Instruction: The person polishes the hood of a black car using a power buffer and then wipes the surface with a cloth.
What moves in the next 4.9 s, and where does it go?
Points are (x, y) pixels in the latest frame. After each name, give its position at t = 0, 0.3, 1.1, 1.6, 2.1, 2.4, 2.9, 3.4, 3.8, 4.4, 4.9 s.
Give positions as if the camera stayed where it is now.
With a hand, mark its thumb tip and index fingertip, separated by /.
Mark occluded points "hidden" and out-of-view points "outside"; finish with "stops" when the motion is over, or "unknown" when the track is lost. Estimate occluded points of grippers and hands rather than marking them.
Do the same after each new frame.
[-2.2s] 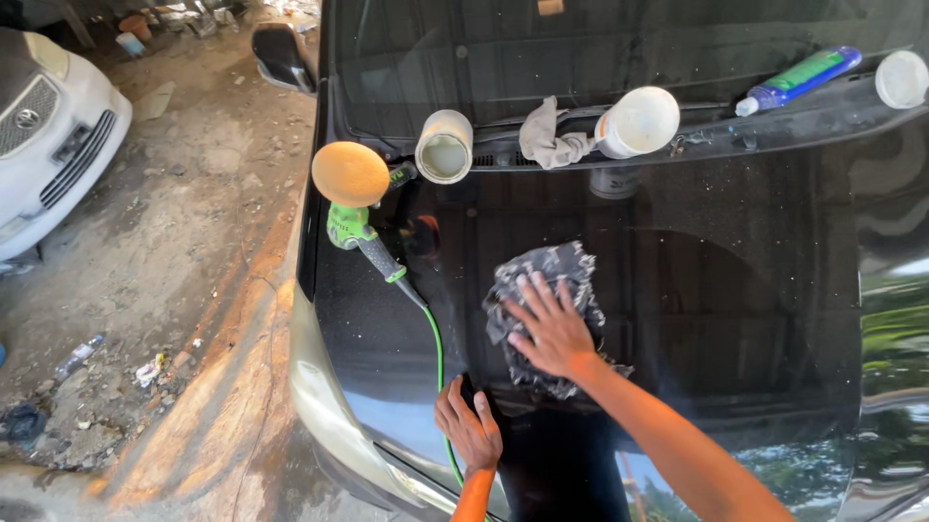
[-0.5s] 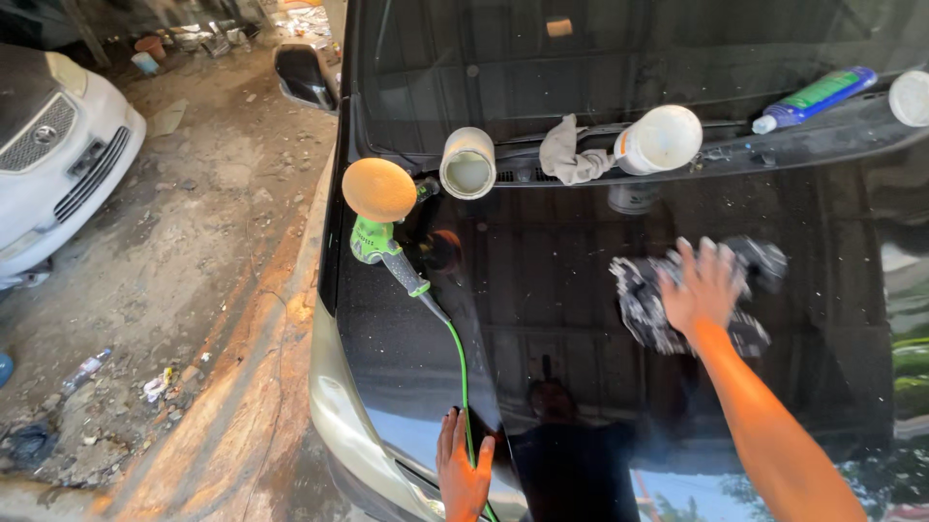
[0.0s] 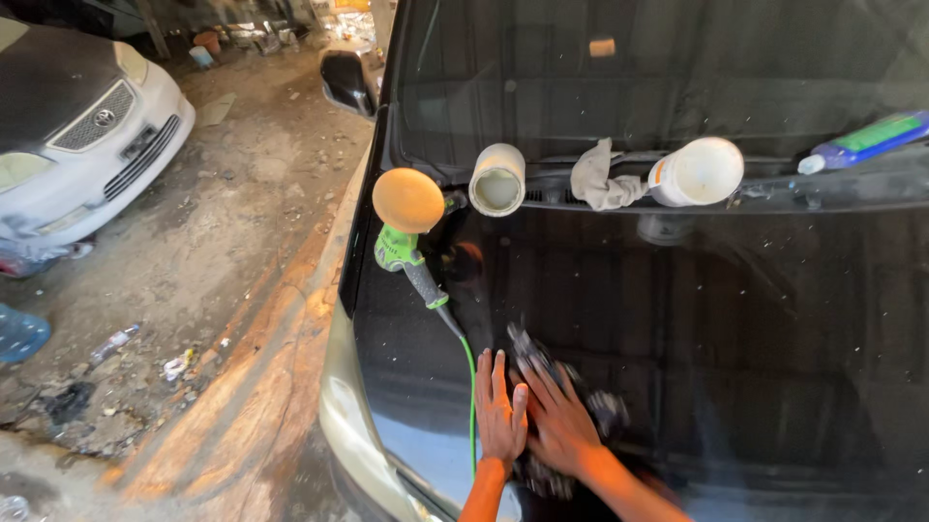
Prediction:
black and white patterned cloth: (559, 409) (659, 323) (570, 369) (529, 337) (500, 247) (576, 250) (571, 255) (795, 306) (545, 332) (560, 413) (677, 402)
left hand: (523, 382)/(499, 352) (527, 365)/(505, 337) (500, 360)/(477, 333) (497, 360)/(458, 327) (506, 356)/(469, 329) (503, 356)/(471, 330) (515, 352)/(476, 325) (515, 351)/(477, 324) (503, 359)/(471, 330) (495, 363)/(470, 335) (501, 397)/(482, 365)
right hand: (519, 431)/(518, 375) (620, 303)/(647, 268) (545, 365)/(544, 312) (499, 358)/(486, 307) (476, 244)/(483, 205) (555, 243)/(568, 206) (551, 246)/(568, 206) (776, 275)/(825, 258) (518, 335)/(541, 288) (530, 416)/(550, 364) (623, 399)/(667, 364)

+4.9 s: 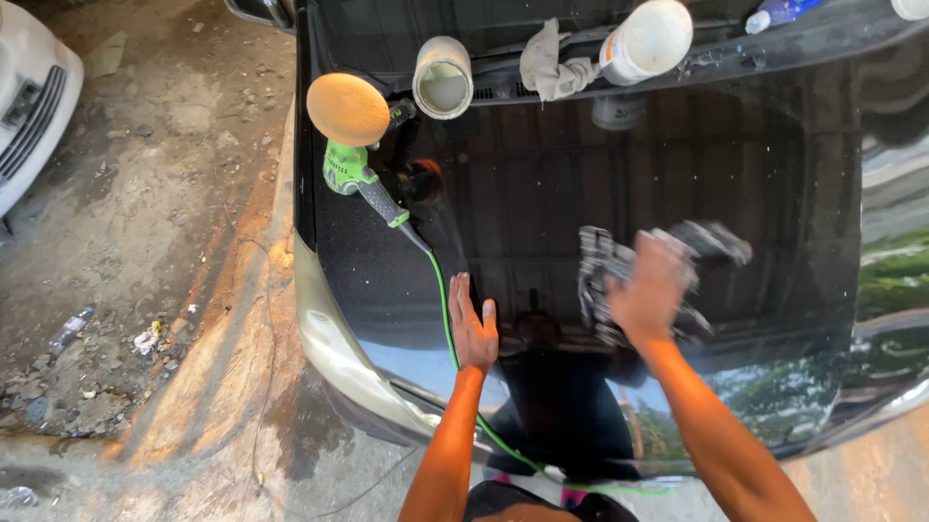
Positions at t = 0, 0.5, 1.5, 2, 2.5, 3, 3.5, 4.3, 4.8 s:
black and white patterned cloth: (650, 278) (625, 368) (549, 424) (567, 451) (595, 435) (621, 436) (527, 415) (567, 371) (694, 361)
left hand: (487, 303)/(464, 279) (484, 304)/(465, 278) (485, 307)/(468, 283) (485, 309)/(473, 284) (503, 344)/(489, 315) (486, 403)/(462, 375) (488, 413)/(463, 381) (563, 393)/(563, 378) (560, 452)/(563, 429)
right hand: (601, 285)/(638, 245) (587, 359)/(623, 320) (524, 438)/(530, 392) (540, 451)/(543, 406) (559, 428)/(572, 380) (594, 434)/(609, 385) (503, 431)/(486, 394) (558, 386)/(566, 361) (669, 354)/(700, 334)

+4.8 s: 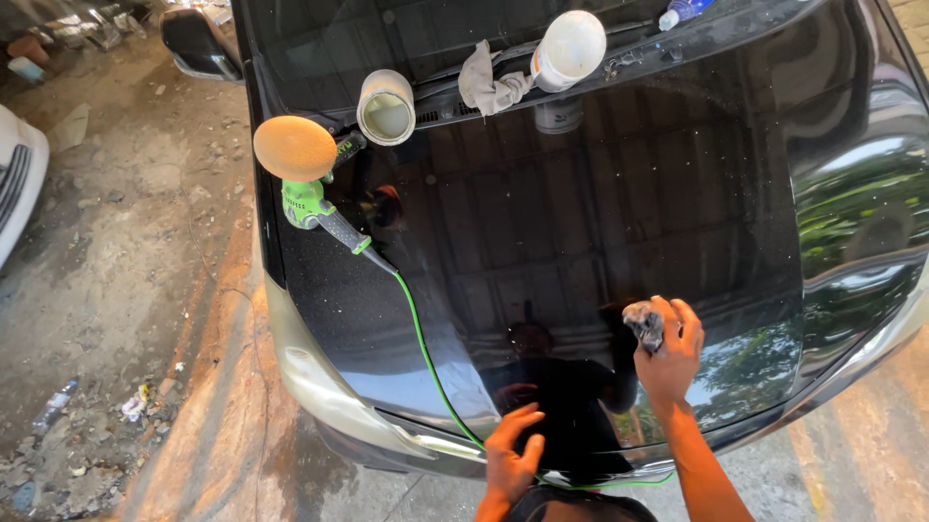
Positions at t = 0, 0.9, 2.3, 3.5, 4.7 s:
black and white patterned cloth: (644, 326) (606, 451) (335, 501) outside outside
left hand: (536, 433)/(537, 411) (493, 396)/(485, 375) outside/(302, 521) outside outside
right hand: (621, 323)/(646, 300) (599, 479)/(573, 460) (344, 480)/(335, 470) outside outside

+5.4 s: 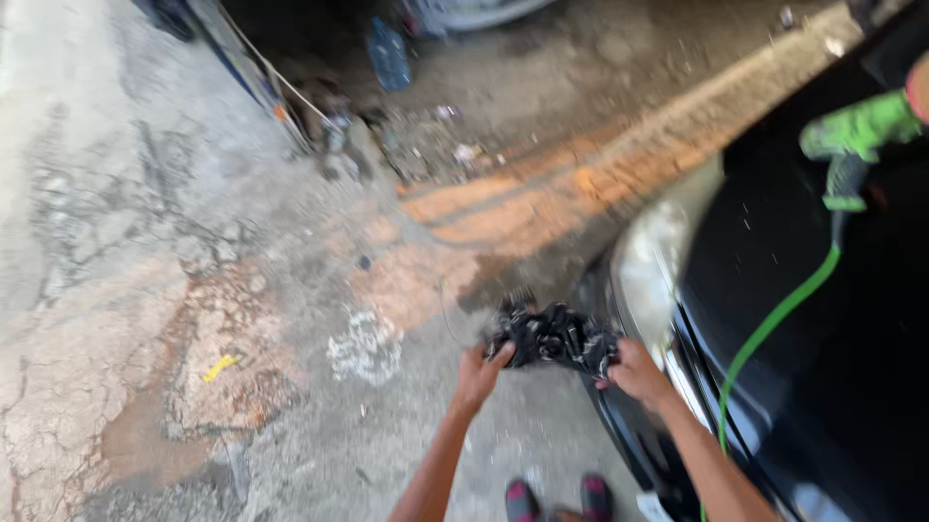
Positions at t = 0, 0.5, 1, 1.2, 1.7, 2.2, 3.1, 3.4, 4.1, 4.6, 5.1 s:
black and white patterned cloth: (552, 336) (774, 361) (926, 400) (881, 421) outside outside outside (899, 511) outside (907, 461) outside
left hand: (493, 335)/(496, 337) (724, 319)/(724, 314) (838, 422)/(834, 410) (864, 449)/(847, 392) outside outside outside (884, 293)/(887, 268) (823, 341)/(810, 311) (802, 351)/(787, 322) (784, 358)/(774, 331)
right hand: (614, 356)/(608, 334) (864, 394)/(867, 384) (865, 394)/outside (816, 415)/(860, 387) outside outside (906, 345)/outside (869, 517)/(907, 490) outside (843, 450)/(887, 442) (916, 452)/outside

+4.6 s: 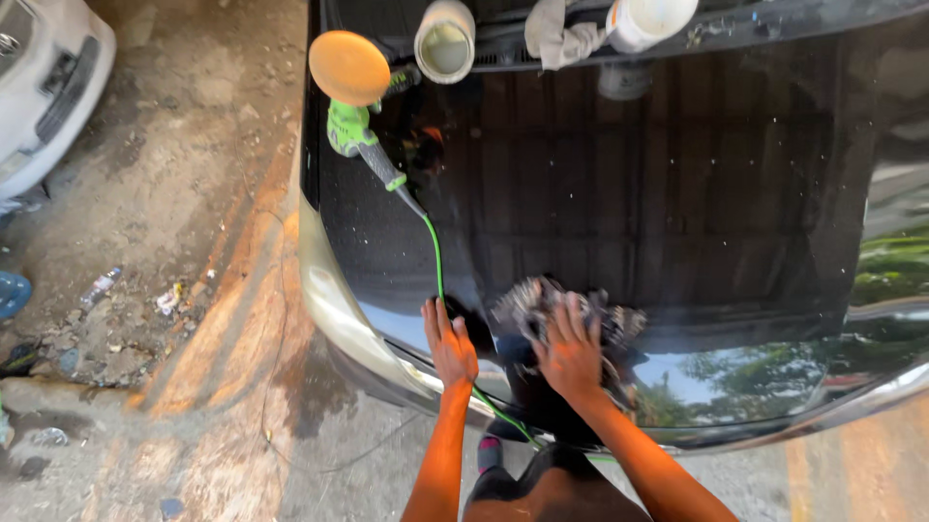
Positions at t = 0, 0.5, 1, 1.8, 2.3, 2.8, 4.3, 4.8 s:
black and white patterned cloth: (566, 331) (606, 278) (664, 385) (563, 176) (777, 107) (882, 268) (576, 390) (636, 194)
left hand: (460, 321)/(440, 302) (459, 332)/(442, 312) (458, 335)/(443, 312) (474, 330)/(448, 316) (475, 314)/(457, 310) (479, 317)/(465, 314) (466, 341)/(452, 325) (464, 336)/(447, 321)
right hand: (538, 358)/(550, 328) (568, 316)/(591, 284) (605, 399)/(643, 384) (533, 200)/(557, 173) (738, 94)/(773, 71) (850, 245)/(896, 247) (561, 423)/(582, 387) (592, 196)/(619, 170)

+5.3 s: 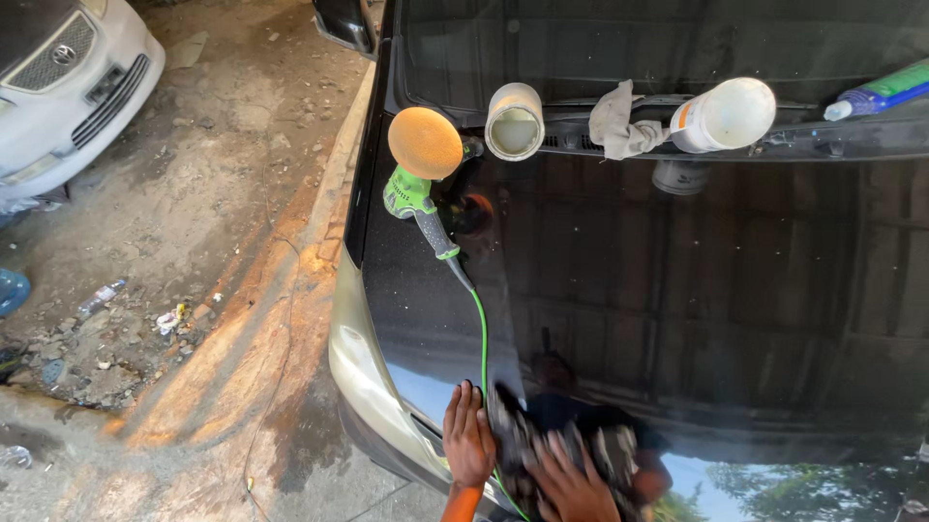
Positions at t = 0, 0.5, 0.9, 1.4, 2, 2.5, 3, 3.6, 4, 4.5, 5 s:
black and white patterned cloth: (563, 452) (533, 252) (518, 251) (523, 198) (637, 242) (582, 200) (610, 204) (611, 198) (627, 333) (601, 330) (570, 478)
left hand: (477, 407)/(472, 386) (476, 406)/(472, 388) (481, 407)/(475, 392) (480, 407)/(474, 392) (524, 323)/(504, 301) (571, 266)/(530, 226) (552, 262)/(507, 220) (540, 249)/(504, 215) (568, 285)/(542, 248) (593, 423)/(555, 383) outside/(550, 513)
right hand: (539, 490)/(534, 450) (510, 267)/(517, 235) (495, 274)/(503, 239) (496, 199)/(506, 169) (598, 238)/(624, 213) (545, 201)/(563, 171) (570, 208)/(583, 183) (574, 201)/(593, 175) (593, 351)/(617, 316) (571, 355)/(583, 319) (559, 521)/(550, 478)

